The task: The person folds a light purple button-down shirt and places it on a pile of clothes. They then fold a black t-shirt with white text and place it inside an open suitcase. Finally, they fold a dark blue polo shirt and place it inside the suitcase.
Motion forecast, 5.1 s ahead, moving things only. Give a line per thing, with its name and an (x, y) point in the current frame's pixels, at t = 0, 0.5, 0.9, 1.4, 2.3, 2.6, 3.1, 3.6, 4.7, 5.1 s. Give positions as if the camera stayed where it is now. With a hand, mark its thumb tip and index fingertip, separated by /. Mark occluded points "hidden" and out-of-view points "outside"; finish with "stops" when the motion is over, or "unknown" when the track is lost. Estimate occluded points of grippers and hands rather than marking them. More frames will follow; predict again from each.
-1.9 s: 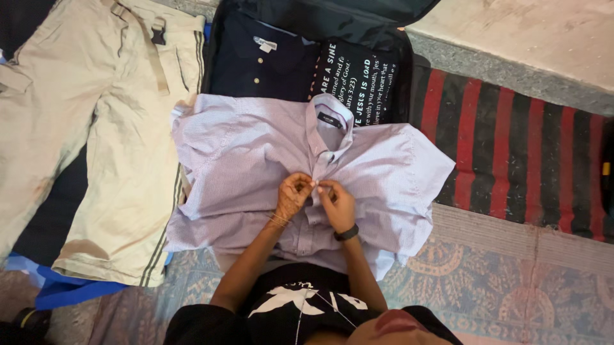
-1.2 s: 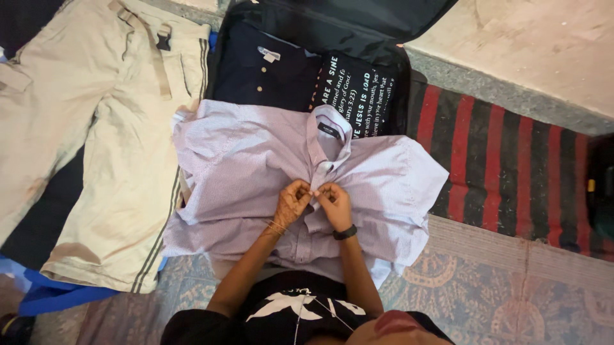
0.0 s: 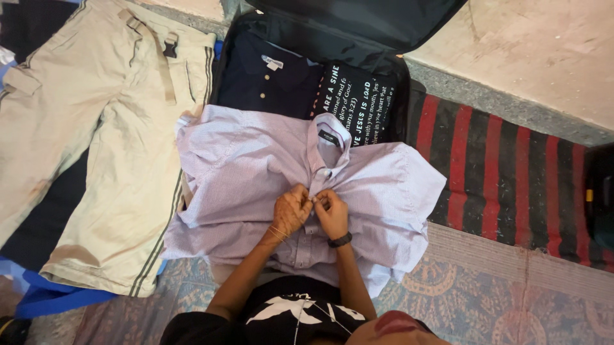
left hand: (311, 199)/(306, 195) (312, 201)/(313, 202) (316, 200)/(312, 198) (317, 205)/(310, 202) (312, 197)/(308, 194) (310, 193)/(309, 192) (312, 189)/(308, 183) (328, 334)/(417, 290) (315, 175)/(313, 161) (320, 167)/(322, 160)
right hand: (315, 198)/(318, 199) (319, 201)/(321, 203) (320, 202)/(318, 201) (320, 206)/(320, 204) (318, 199)/(321, 197) (319, 205)/(317, 191) (316, 203)/(316, 189) (327, 207)/(326, 197) (337, 187)/(339, 174) (319, 189)/(324, 171)

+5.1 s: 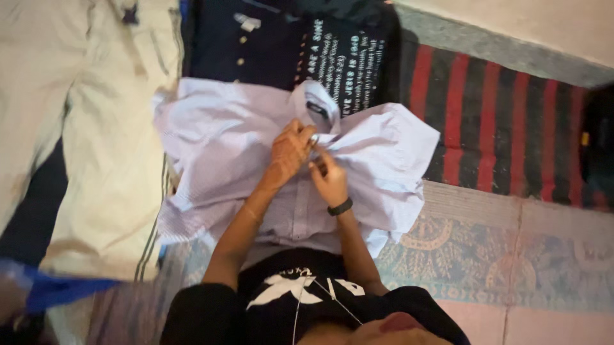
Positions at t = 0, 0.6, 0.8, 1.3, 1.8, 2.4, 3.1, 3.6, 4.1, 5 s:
light purple button-down shirt: (299, 177) (297, 178) (297, 180) (296, 179) (296, 175) (288, 174) (289, 174) (291, 176) (289, 179) (298, 144)
left hand: (311, 139)/(313, 131) (310, 152)/(308, 151) (310, 154)/(308, 155) (317, 160)/(313, 159) (319, 162)/(314, 158) (289, 103)/(273, 114) (288, 100)/(281, 101) (271, 102)/(268, 84) (277, 104)/(286, 90) (305, 97)/(312, 69)
right hand: (312, 163)/(316, 143) (316, 159)/(316, 158) (314, 158)/(315, 160) (322, 161)/(320, 165) (325, 164)/(320, 162) (317, 119)/(329, 111) (328, 114)/(323, 91) (373, 115)/(372, 105) (397, 97)/(405, 92) (322, 100)/(326, 72)

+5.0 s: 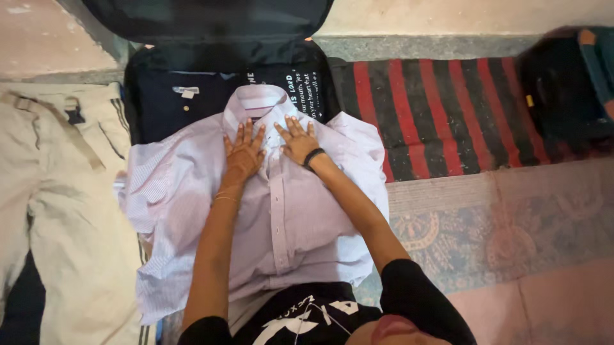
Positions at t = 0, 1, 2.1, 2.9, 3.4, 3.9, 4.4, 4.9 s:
light purple button-down shirt: (273, 196) (261, 199) (258, 168) (263, 171) (263, 168) (267, 171) (263, 169) (255, 172)
left hand: (265, 152)/(263, 126) (164, 170)/(158, 162) (248, 113)/(238, 95) (266, 108)/(255, 85) (280, 102)/(266, 86) (262, 70)/(255, 70) (258, 75)/(254, 69) (271, 149)/(260, 137)
right hand: (282, 150)/(277, 124) (298, 130)/(295, 118) (271, 130)/(275, 104) (272, 133)/(273, 108) (272, 132)/(272, 107) (270, 124)/(271, 92) (270, 124)/(271, 94) (260, 119)/(261, 94)

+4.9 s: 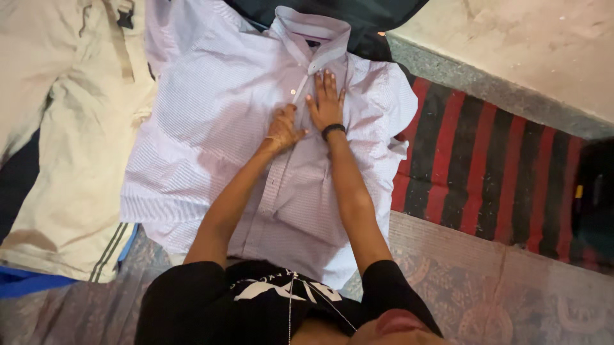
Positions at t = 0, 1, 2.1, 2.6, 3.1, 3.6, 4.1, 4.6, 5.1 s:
light purple button-down shirt: (278, 144) (282, 139) (282, 144) (282, 144) (257, 127) (242, 129) (218, 130) outside outside
left hand: (303, 129)/(298, 114) (335, 282)/(358, 243) (339, 276)/(355, 267) (290, 218)/(297, 208) (258, 232)/(232, 191) (258, 226)/(244, 203) (216, 237)/(210, 215) outside outside
right hand: (307, 97)/(318, 74) (416, 132)/(421, 127) (423, 153)/(432, 143) (421, 142)/(437, 130) (359, 110)/(360, 79) (310, 94)/(301, 84) (305, 89)/(306, 82) outside unknown

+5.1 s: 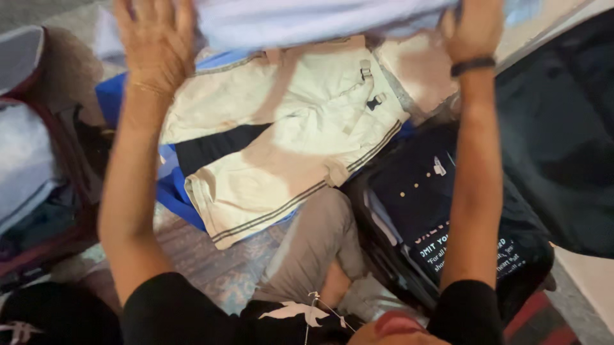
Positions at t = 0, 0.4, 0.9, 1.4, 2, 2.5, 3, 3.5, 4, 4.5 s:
light purple button-down shirt: (312, 19) (276, 75) (269, 102) (270, 124) (264, 107) (260, 99) (261, 98) (265, 99) (265, 101) (264, 106)
left hand: (178, 38)/(181, 12) (203, 149)/(204, 142) (206, 208)/(199, 198) (251, 199)/(239, 180) (293, 176)/(285, 153) (292, 174)/(283, 150) (295, 174)/(286, 150) stops

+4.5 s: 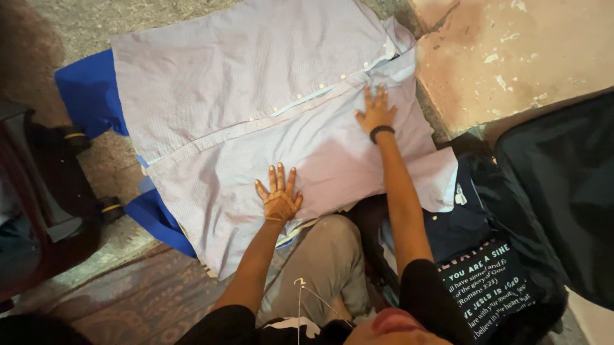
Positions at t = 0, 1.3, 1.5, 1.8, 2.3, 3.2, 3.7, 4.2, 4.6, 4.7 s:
light purple button-down shirt: (269, 120) (263, 122) (262, 123) (262, 122) (264, 121) (251, 121) stops
right hand: (355, 113)/(367, 86) (434, 209)/(437, 215) (438, 207)/(430, 199) (444, 175)/(427, 171) (481, 210)/(479, 210) (371, 148)/(381, 131) (351, 172)/(354, 163) (351, 170)/(355, 170) stops

